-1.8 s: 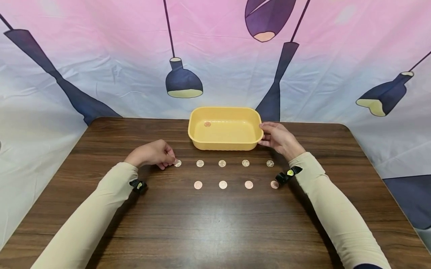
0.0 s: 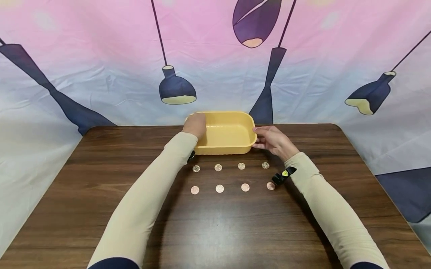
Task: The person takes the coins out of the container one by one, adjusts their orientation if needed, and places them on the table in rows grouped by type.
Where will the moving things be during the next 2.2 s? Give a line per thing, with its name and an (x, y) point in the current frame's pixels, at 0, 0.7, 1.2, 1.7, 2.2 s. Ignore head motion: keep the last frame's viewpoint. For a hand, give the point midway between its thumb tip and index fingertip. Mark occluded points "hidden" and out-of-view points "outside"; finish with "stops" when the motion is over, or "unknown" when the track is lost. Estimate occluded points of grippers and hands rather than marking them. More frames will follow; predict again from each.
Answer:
copper coin: hidden (217, 136) (215, 135) (194, 134) (169, 170)
left hand: (196, 126) (210, 137) (209, 134) (187, 132) (162, 167)

